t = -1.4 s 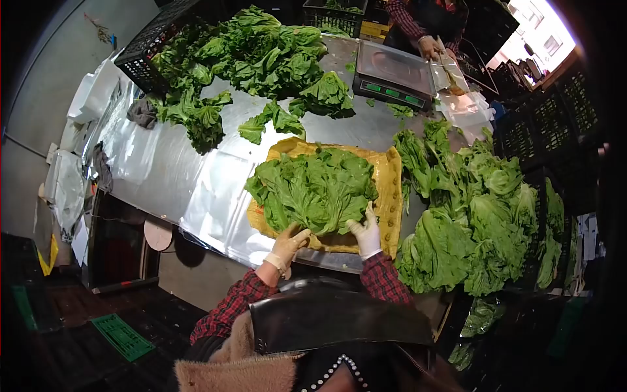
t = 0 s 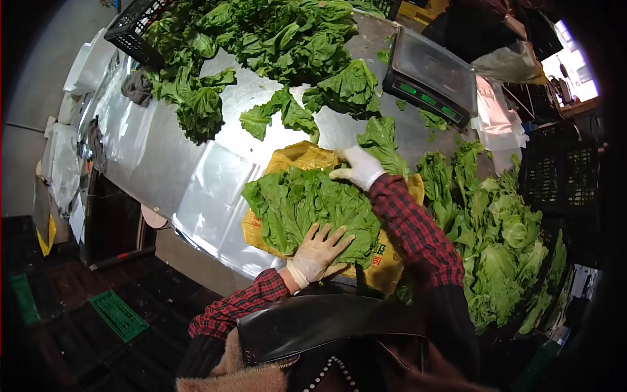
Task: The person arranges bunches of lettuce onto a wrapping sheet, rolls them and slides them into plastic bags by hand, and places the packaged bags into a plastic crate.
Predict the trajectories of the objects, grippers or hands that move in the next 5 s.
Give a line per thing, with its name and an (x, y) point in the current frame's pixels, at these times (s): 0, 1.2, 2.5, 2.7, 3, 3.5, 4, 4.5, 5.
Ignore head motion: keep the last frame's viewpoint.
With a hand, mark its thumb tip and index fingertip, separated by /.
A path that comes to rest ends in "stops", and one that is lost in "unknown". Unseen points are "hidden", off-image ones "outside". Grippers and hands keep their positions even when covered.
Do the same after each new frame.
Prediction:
yellow woven wrapping sheet: (331, 218) (333, 204) (321, 294) (333, 308) (337, 278) (336, 261) (317, 259) (311, 250) (314, 255)
bunch of lettuce: (312, 211) (313, 198) (333, 287) (342, 274) (355, 257) (334, 243) (317, 232) (324, 230) (322, 237)
clear plastic bag: (223, 211) (223, 211) (223, 211) (223, 211) (223, 211) (235, 217) (228, 218) (229, 229) (237, 234)
left hand: (346, 265)/(353, 235) (251, 219)/(249, 213) (306, 296)/(325, 284) (323, 311)/(342, 297) (251, 242)/(246, 224) (256, 234)/(256, 232) (264, 251)/(271, 233) (254, 260)/(251, 229) (272, 258)/(271, 227)
right hand: (332, 171)/(339, 146) (545, 286)/(563, 284) (318, 306)/(324, 268) (334, 313)/(314, 252) (348, 292)/(338, 248) (349, 259)/(348, 242) (318, 260)/(320, 237) (319, 258)/(322, 240) (321, 265)/(342, 230)

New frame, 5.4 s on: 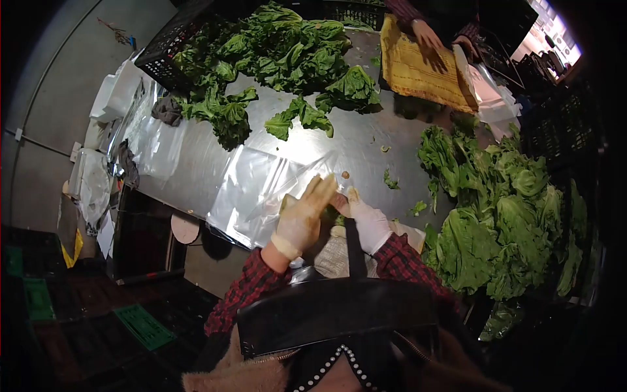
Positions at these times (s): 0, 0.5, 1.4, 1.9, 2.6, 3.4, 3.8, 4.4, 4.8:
yellow woven wrapping sheet: (343, 250) (339, 229) (342, 236) (348, 230) (343, 212) (322, 216) (333, 215) (355, 215) (348, 193)
bunch of lettuce: (344, 201) (342, 201) hidden hidden hidden (333, 223) (351, 215) (352, 216) (351, 220)
clear plastic bag: (279, 198) (282, 197) (289, 205) (307, 207) (322, 198) (316, 201) (328, 204) (354, 224) (345, 235)
left hand: (313, 213)/(332, 181) (298, 222)/(299, 189) (308, 227)/(313, 199) (327, 252)/(338, 233) (330, 218)/(328, 211) (298, 225)/(283, 213) (300, 215)/(293, 206) (310, 198)/(311, 185) (301, 188)/(304, 171)
right hand: (336, 230)/(354, 189) (351, 226)/(370, 190) (340, 223)/(331, 201) (350, 221)/(348, 199) (359, 190)/(367, 183) (349, 209)/(348, 200) (367, 212)/(371, 213) (413, 192)/(409, 189) (345, 206)/(349, 185)

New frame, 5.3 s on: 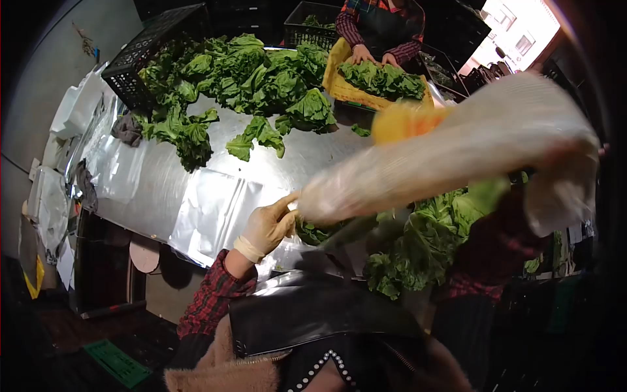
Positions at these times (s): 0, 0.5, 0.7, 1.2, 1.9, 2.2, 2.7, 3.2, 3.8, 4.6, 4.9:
yellow woven wrapping sheet: (451, 147) (249, 169) stops
bunch of lettuce: (328, 231) (323, 232) (319, 239) (321, 230) (336, 241) (339, 249) (344, 218) (426, 285) outside outside outside
clear plastic bag: (333, 243) (325, 246) (320, 249) (322, 241) (336, 241) (339, 249) (344, 218) (426, 285) outside outside outside
left hand: (292, 215)/(300, 193) (281, 240)/(289, 237) (282, 238)/(285, 240) (288, 241)/(285, 242) (286, 236)/(281, 243) (297, 252)/(301, 232) (311, 216)/(311, 196) (410, 244)/(407, 251) outside outside outside
right hand: (426, 205)/(415, 184) (305, 206)/(308, 202) (289, 232)/(299, 234) (362, 250)/(369, 242) (377, 231)/(377, 238) (375, 237)/(376, 220) (388, 224)/(388, 190) (412, 325)/(460, 305) outside outside outside

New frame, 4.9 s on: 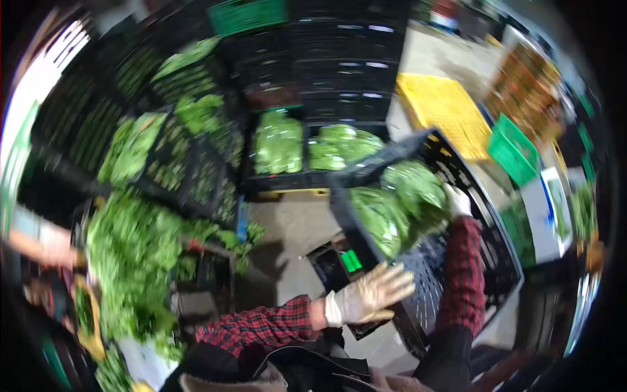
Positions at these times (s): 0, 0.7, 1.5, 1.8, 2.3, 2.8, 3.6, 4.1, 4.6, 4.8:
yellow woven wrapping sheet: outside outside outside outside (167, 373) stops
head of lettuce: hidden (127, 346) (121, 336) (119, 332) (109, 328) (105, 368) (106, 364) (118, 391) outside outside
loose lettuce leaf: hidden hidden hidden hidden hidden hidden hidden (112, 325) (153, 365) (109, 348)
left hand: (392, 310)/(408, 276) (179, 381)/(158, 377) outside outside outside (118, 379)/(122, 367) (125, 383)/(129, 377) outside/(132, 389) outside outside
right hand: (445, 185)/(446, 186) (162, 350)/(156, 339) (131, 339)/(114, 319) (134, 341)/(117, 318) (117, 328)/(104, 312) (118, 375)/(111, 379) (125, 369)/(115, 355) (124, 350)/(119, 342) (136, 352)/(137, 351) (116, 355)/(107, 346)

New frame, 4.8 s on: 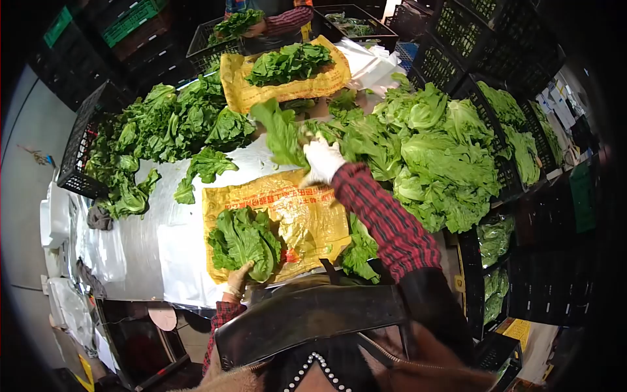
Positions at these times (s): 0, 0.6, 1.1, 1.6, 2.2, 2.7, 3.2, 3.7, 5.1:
yellow woven wrapping sheet: (277, 227) (277, 227) (277, 227) (270, 229) (250, 258) (294, 258) (314, 250) (286, 258) (293, 249)
head of lettuce: (245, 241) (244, 244) (234, 229) (242, 233) hidden hidden hidden hidden hidden
head of lettuce: (364, 142) (328, 128) (277, 210) (279, 221) hidden hidden hidden hidden hidden
clear plastic bag: (191, 263) (191, 263) (191, 263) (191, 263) (191, 263) (191, 263) (199, 261) (196, 259) (230, 244)
loose lettuce leaf: (281, 134) (277, 156) stops
left hand: (250, 263)/(254, 264) (253, 264)/(255, 260) (240, 249)/(245, 243) (211, 262)/(196, 262) (225, 245)/(227, 223) (221, 279)/(217, 259) (226, 267)/(225, 266) (226, 254)/(223, 241) (257, 246)/(257, 213)
right hand: (307, 173)/(308, 148) (327, 137)/(336, 121) (279, 215)/(285, 208) (343, 208)/(334, 199) (240, 235)/(242, 225) (296, 243)/(306, 232) (317, 239)/(332, 236) (283, 242)/(297, 238) (288, 246)/(294, 235)

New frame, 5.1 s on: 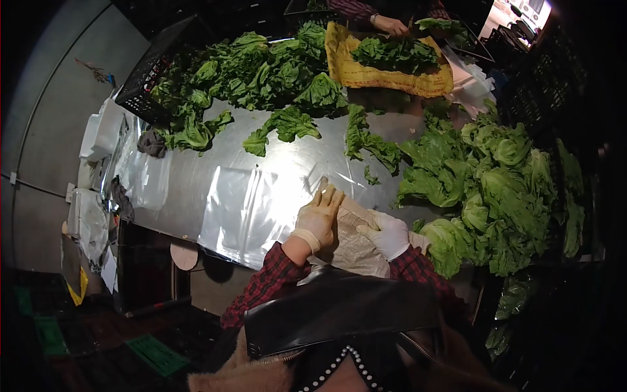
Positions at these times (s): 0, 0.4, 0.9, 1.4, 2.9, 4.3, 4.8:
yellow woven wrapping sheet: (355, 235) (348, 225) (359, 221) (327, 214) (452, 136) (308, 158) (308, 158)
head of lettuce: hidden hidden hidden hidden (314, 231) (292, 240) (318, 242)
head of lettuce: hidden hidden hidden hidden (342, 237) (324, 234) (358, 233)
clear plastic bag: (299, 211) (327, 213) (341, 202) (313, 200) (331, 244) (289, 245) (336, 237)
left hand: (326, 222)/(338, 188) (352, 240)/(374, 208) (326, 226)/(315, 210) (310, 226)/(315, 220) (284, 220)/(292, 205) (263, 241)/(264, 225) (272, 225)/(276, 219)
right hand: (359, 231)/(367, 223) (368, 225)/(376, 219) (383, 215)/(390, 226) (353, 190)/(358, 187) (394, 186)/(390, 176) (591, 125)/(586, 119) (394, 216)/(393, 218)

